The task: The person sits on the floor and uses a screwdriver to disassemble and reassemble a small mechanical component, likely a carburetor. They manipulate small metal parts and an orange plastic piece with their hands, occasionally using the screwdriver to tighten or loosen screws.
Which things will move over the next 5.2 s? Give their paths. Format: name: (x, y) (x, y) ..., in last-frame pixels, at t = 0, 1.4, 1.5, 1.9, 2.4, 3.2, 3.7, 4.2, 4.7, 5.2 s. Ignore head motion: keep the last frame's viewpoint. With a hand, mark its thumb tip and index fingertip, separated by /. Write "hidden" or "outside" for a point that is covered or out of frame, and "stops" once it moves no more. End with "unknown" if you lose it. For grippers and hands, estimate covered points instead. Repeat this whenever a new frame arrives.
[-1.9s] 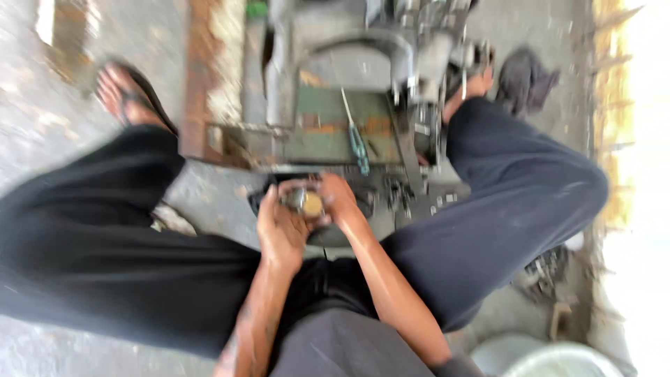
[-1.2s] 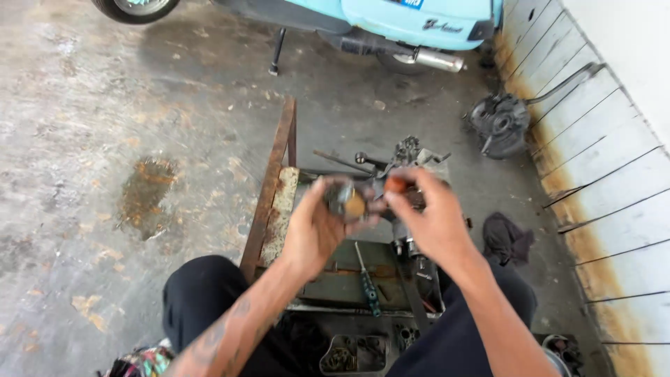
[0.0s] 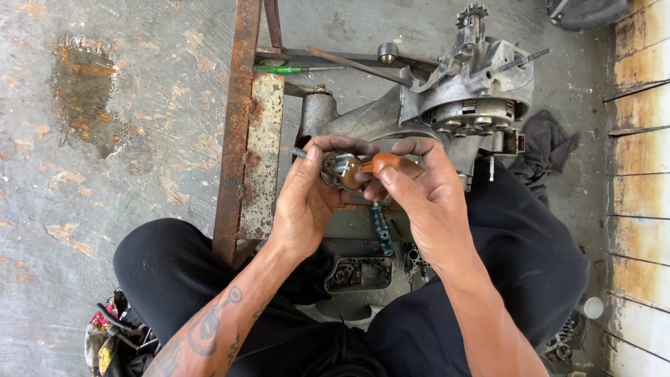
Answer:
metal carburetor cover with tan float: (341, 171) (338, 162) (337, 161) (332, 159) (336, 160) (341, 162) (338, 159) (338, 159) (338, 159) (338, 180)
orange plastic float: (384, 164) (378, 160) (374, 162) (367, 165) (363, 167) (379, 156) (373, 162) (372, 163) (372, 164) (387, 155)
left hand: (309, 148)/(351, 146) (306, 140)/(342, 137) (305, 140)/(340, 137) (301, 137)/(340, 135) (310, 139)/(348, 140) (313, 139)/(346, 140) (310, 137)/(346, 138) (309, 138)/(345, 136) (308, 138)/(345, 136) (345, 152)/(353, 156)
right hand: (388, 171)/(393, 150) (373, 178)/(384, 149) (367, 179)/(380, 150) (360, 184)/(377, 157) (358, 185)/(375, 157) (372, 172)/(378, 139) (363, 177)/(372, 144) (360, 178)/(369, 145) (361, 179)/(369, 146) (376, 171)/(388, 137)

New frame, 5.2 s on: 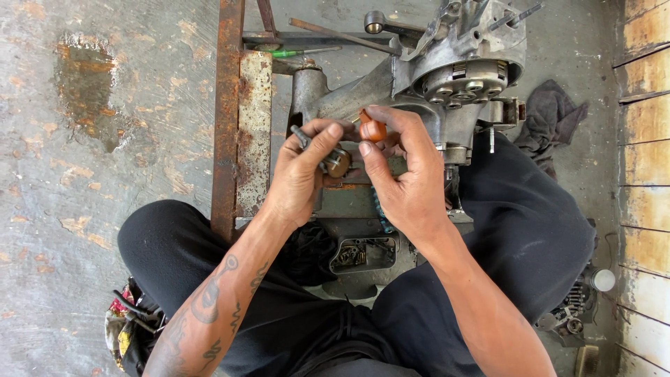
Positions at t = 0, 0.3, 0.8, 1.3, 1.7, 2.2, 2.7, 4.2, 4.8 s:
metal carburetor cover with tan float: (330, 159) (329, 155) (330, 157) (332, 157) (331, 157) (324, 136) (318, 137) stops
orange plastic float: (373, 129) (365, 134) (365, 134) (366, 133) (370, 131) (360, 138) (346, 144) stops
left hand: (334, 130)/(343, 135) (330, 126)/(339, 128) (336, 131)/(344, 134) (340, 132)/(344, 139) (338, 130)/(343, 138) (290, 113)/(322, 113) (289, 121)/(317, 126) (301, 126)/(321, 126) (303, 129)/(320, 128)
right hand: (364, 145)/(372, 110) (357, 149)/(362, 114) (357, 149)/(362, 114) (357, 148)/(363, 113) (361, 146)/(367, 111) (353, 153)/(359, 116) (340, 165)/(356, 130) (338, 164)/(340, 133) (341, 166)/(354, 126)

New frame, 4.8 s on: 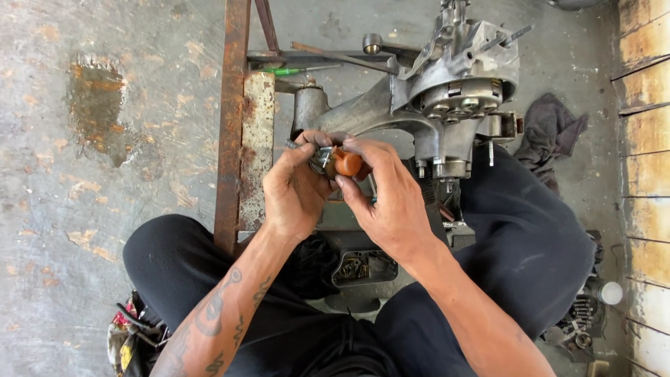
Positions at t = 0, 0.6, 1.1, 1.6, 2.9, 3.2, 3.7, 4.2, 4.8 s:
metal carburetor cover with tan float: (321, 158) (321, 157) (323, 157) (317, 151) (316, 148) stops
left hand: (303, 148)/(320, 145) (304, 145)/(321, 145) (311, 153)/(323, 145) (317, 154)/(325, 143) (321, 159)/(323, 136) (326, 155)/(326, 134) (329, 153)/(328, 134) stops

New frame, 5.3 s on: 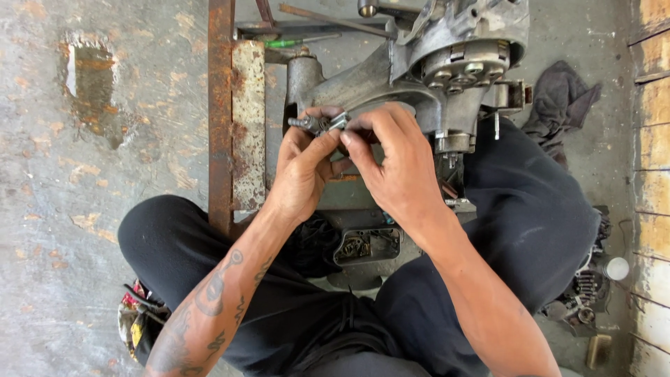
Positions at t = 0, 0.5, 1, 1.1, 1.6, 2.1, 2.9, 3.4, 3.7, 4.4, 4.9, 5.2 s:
metal carburetor cover with tan float: (322, 126) (318, 125) (329, 127) (332, 124) (326, 123) (327, 124) (382, 201) (394, 214) (380, 206) (383, 227) (391, 234) (392, 235)
orange plastic float: (365, 174) (381, 211) (397, 249) stops
teal and black screwdriver: (386, 209) (386, 209) (386, 209) (386, 209) (386, 209) (386, 209) (386, 209) (386, 209) (458, 208) (461, 247) (430, 247) (426, 249)
left hand: (333, 130)/(337, 111) (314, 121)/(323, 109) (344, 138)/(343, 112) (349, 133)/(344, 110) (343, 134)/(347, 108) (340, 134)/(343, 112) (392, 207)/(394, 193) (407, 217)/(405, 210) (384, 206)/(384, 196) (391, 202)/(388, 216) (404, 209)/(396, 227) (407, 213)/(395, 228)
right hand: (348, 137)/(357, 127) (346, 154)/(335, 132) (358, 129)/(369, 131) (362, 122)/(371, 124) (356, 135)/(362, 126) (355, 135)/(364, 127) (444, 185)/(446, 180) (410, 204)/(423, 192) (408, 202)/(423, 198) (418, 257)/(410, 259) (403, 253)/(395, 281) (401, 256)/(395, 282)

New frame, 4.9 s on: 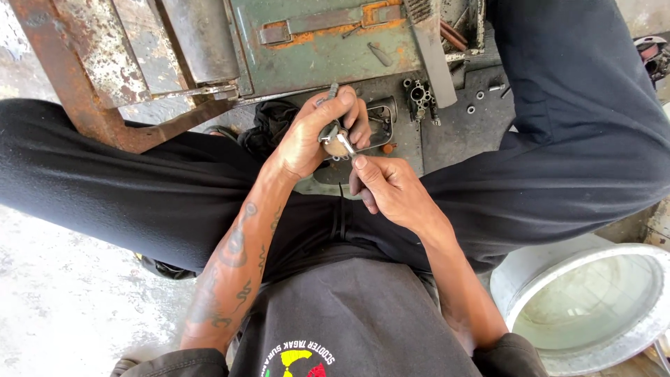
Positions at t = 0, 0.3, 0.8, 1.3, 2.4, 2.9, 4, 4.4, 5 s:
metal carburetor cover with tan float: (335, 136) (334, 138) (337, 140) (330, 136) (320, 107) (320, 96) (344, 116) (349, 117) (345, 113)
teal and black screwdriver: (352, 152) (347, 156) (350, 160) (367, 205) (409, 72) (414, 64) (376, 48) stops
left hand: (345, 94)/(344, 124) (348, 101)/(341, 126) (355, 108)/(345, 129) (351, 118)/(343, 134) (305, 77)/(328, 85) (315, 90)/(330, 76) (355, 118)/(369, 87) (361, 122)/(376, 95) (356, 114)/(366, 85)
right hand: (359, 159)/(359, 195) (355, 163)/(358, 197) (356, 167)/(364, 197) (351, 175)/(357, 218) (351, 41)/(341, 21) (353, 49)/(347, 20) (370, 100)/(372, 71) (371, 103)/(371, 74) (369, 103)/(376, 70)

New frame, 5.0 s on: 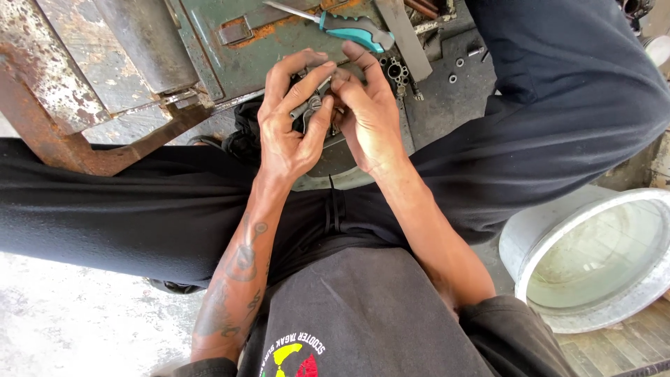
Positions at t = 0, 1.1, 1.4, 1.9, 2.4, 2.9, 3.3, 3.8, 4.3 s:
metal carburetor cover with tan float: (315, 99) (316, 102) (315, 101) (319, 107) (313, 104) (313, 105) (311, 105) (298, 98) (298, 149)
left hand: (327, 99)/(330, 67) (327, 103)/(332, 71) (326, 103)/(322, 59) (329, 113)/(335, 69) (325, 105)/(326, 62) (325, 108)/(330, 69) (323, 107)/(324, 66) (295, 100)/(270, 59) (286, 126)/(293, 112)
right hand: (341, 86)/(345, 50) (339, 81)/(338, 52) (341, 81)/(348, 45) (333, 87)/(346, 26) (340, 96)/(348, 47) (332, 90)/(347, 39) (337, 98)/(342, 53) (368, 96)/(358, 77) (384, 158)/(390, 157)

